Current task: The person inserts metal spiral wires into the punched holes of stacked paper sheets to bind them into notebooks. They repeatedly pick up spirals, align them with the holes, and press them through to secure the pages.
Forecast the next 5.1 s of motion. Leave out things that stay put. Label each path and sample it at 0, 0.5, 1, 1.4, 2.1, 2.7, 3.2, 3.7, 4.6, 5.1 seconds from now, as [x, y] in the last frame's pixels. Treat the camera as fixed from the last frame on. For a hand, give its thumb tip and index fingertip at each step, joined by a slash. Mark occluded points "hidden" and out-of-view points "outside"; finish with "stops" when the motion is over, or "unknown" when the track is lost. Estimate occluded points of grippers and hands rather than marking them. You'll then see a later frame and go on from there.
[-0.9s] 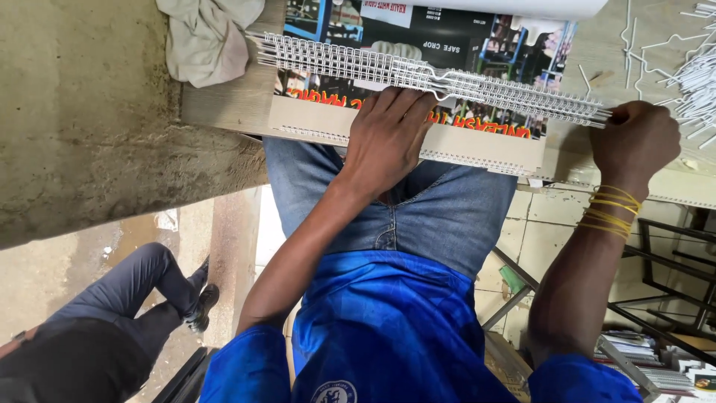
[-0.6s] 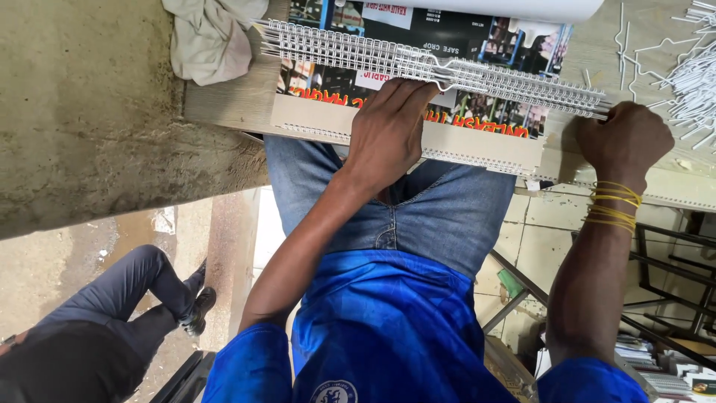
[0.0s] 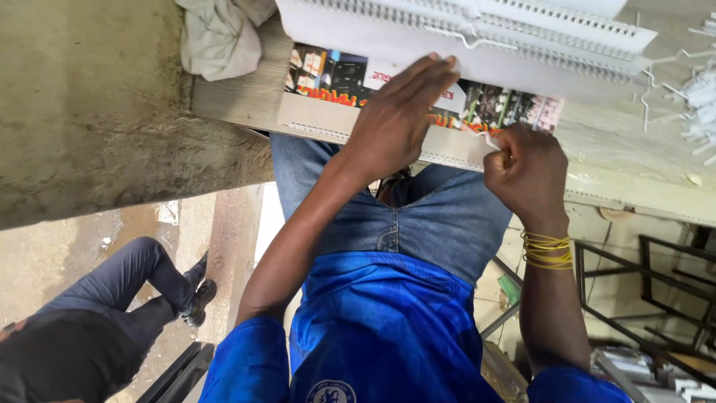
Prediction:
stack of spiral-bound calendars: [459, 39] [438, 78] [436, 85] [434, 86] [429, 92] [431, 93] [432, 91] [434, 92] stops
white wire hanger hook: [491, 140] [456, 136] [445, 146] [433, 148] [414, 144] [398, 135] [423, 145] [427, 144] [430, 144] [419, 138]
left hand: [426, 117]/[455, 74] [397, 137]/[413, 131] [396, 128]/[401, 132] [396, 125]/[400, 131] [374, 126]/[376, 133] [375, 121]/[372, 133] [413, 137]/[415, 141] [416, 134]/[416, 137] [421, 129]/[418, 135] [448, 176]/[430, 164]
right hand: [510, 158]/[510, 156] [468, 146]/[468, 141] [460, 154]/[461, 150] [451, 156]/[449, 156] [426, 152]/[428, 150] [414, 142]/[413, 143] [424, 140]/[433, 142] [432, 137]/[434, 142] [436, 138]/[443, 139] [439, 137]/[447, 137]

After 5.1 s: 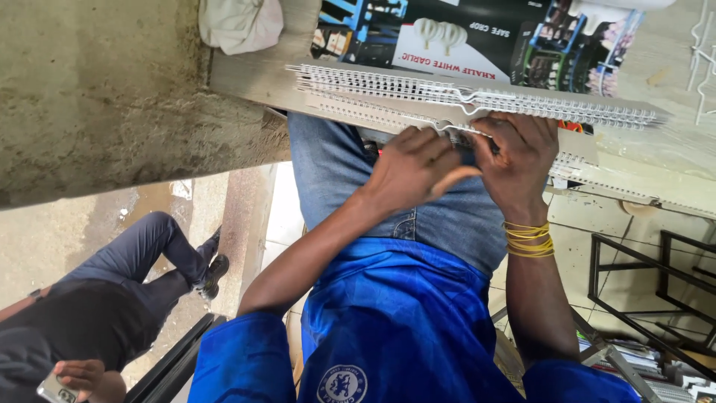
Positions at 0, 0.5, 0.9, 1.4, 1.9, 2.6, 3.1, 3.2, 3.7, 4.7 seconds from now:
stack of spiral-bound calendars: [472, 74] [487, 50] [492, 40] [498, 21] [476, 63] [471, 66] stops
white wire hanger hook: [445, 124] [496, 74] [493, 64] hidden hidden hidden hidden hidden hidden hidden
white wire hanger hook: hidden hidden hidden [615, 194] [491, 128] [476, 131] [478, 132] [477, 130] [450, 123] [437, 121]
left hand: [476, 167]/[457, 153] [466, 120]/[484, 86] [472, 121]/[486, 77] [436, 136]/[482, 64] [435, 114]/[446, 106] [436, 113]/[422, 121] [437, 116]/[425, 117] [437, 118]/[425, 116] [428, 111]/[423, 115] [401, 105]/[408, 110]
right hand: [467, 124]/[476, 124] [701, 92]/[710, 96] [691, 101]/[691, 120] [620, 181]/[612, 176] [502, 130]/[506, 133] [480, 137]/[491, 141] [491, 141]/[490, 144] [494, 141]/[488, 144] [458, 127]/[464, 134] [441, 132]/[462, 126]

